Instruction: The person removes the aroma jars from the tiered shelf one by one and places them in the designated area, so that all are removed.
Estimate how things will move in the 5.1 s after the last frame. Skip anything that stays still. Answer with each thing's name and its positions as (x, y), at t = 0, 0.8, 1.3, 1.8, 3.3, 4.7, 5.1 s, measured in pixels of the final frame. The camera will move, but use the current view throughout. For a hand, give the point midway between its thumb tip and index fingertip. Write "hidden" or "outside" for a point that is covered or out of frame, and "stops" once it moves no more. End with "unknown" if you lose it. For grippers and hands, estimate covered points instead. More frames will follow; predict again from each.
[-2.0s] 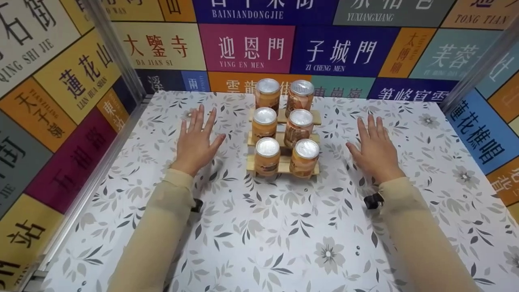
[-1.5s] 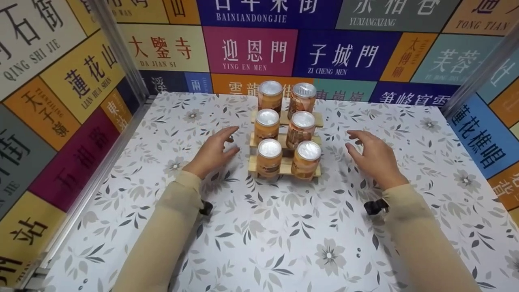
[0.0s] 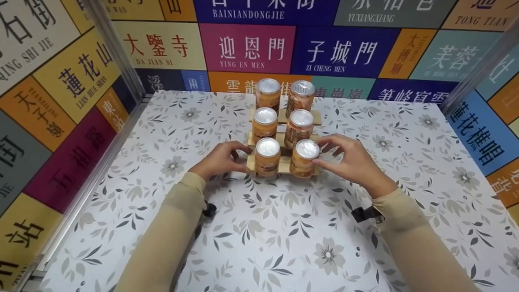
orange aroma jar with silver lid: (305, 158) (305, 159) (304, 169) (282, 187) (264, 196) stops
orange aroma jar with silver lid: (268, 157) (268, 157) (268, 157) (268, 157) (268, 157) (287, 165) (297, 179)
right hand: (319, 149) (312, 150) (309, 162) (289, 180) (280, 150) (294, 157) (305, 172)

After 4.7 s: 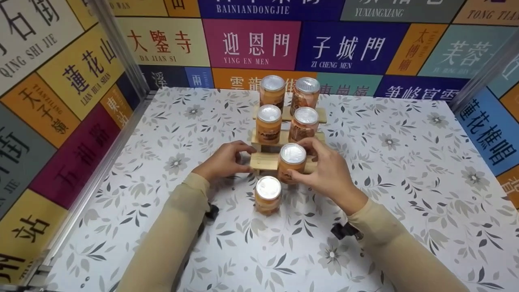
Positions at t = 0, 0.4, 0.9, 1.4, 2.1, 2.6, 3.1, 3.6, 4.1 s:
orange aroma jar with silver lid: (291, 163) (301, 177) (301, 189) stops
brown patterned aroma jar with silver lid: (304, 126) (304, 126) (304, 126) (304, 126) (304, 126) (304, 126) (305, 128) (321, 141) (338, 168)
right hand: (298, 155) (309, 171) (309, 183) (307, 181) (315, 137) (312, 119) (312, 120) (328, 134) (345, 163)

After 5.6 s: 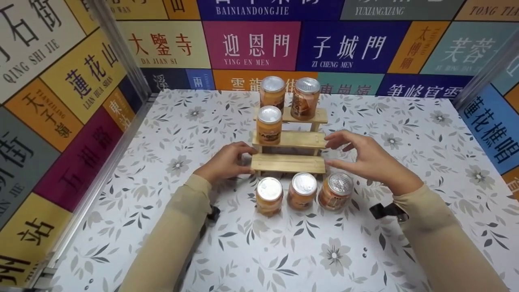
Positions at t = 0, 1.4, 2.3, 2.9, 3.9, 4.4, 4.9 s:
orange aroma jar with silver lid: (269, 125) (269, 126) (294, 127) (338, 140) (371, 186) (372, 195) (371, 197)
right hand: (330, 147) (275, 117) (300, 119) (346, 131) (380, 180) (383, 190) (370, 155)

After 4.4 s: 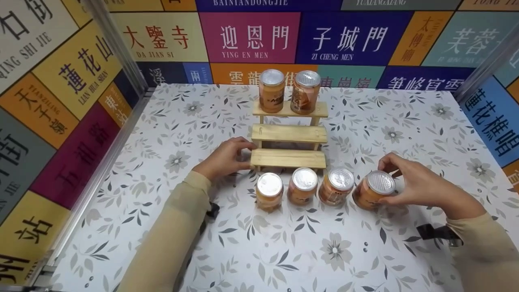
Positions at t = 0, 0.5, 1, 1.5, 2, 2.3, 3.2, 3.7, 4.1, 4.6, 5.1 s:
brown patterned aroma jar with silver lid: (305, 92) (305, 92) (305, 92) (305, 92) (306, 93) (316, 97) (391, 131) (410, 165) (408, 186) (409, 193) (411, 196)
right hand: (384, 184) (371, 149) (344, 101) (318, 80) (311, 81) (320, 86) (396, 120) (415, 154) (411, 176) (413, 183) (383, 140)

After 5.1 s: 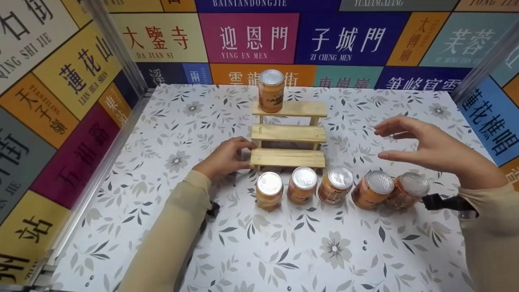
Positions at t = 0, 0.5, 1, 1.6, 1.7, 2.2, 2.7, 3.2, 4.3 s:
orange aroma jar with silver lid: (271, 91) (271, 91) (270, 91) (275, 93) (279, 94) (329, 100) (385, 115) (438, 137) (445, 197)
right hand: (381, 139) (311, 99) (280, 77) (278, 83) (283, 84) (332, 91) (391, 103) (445, 122) (449, 187)

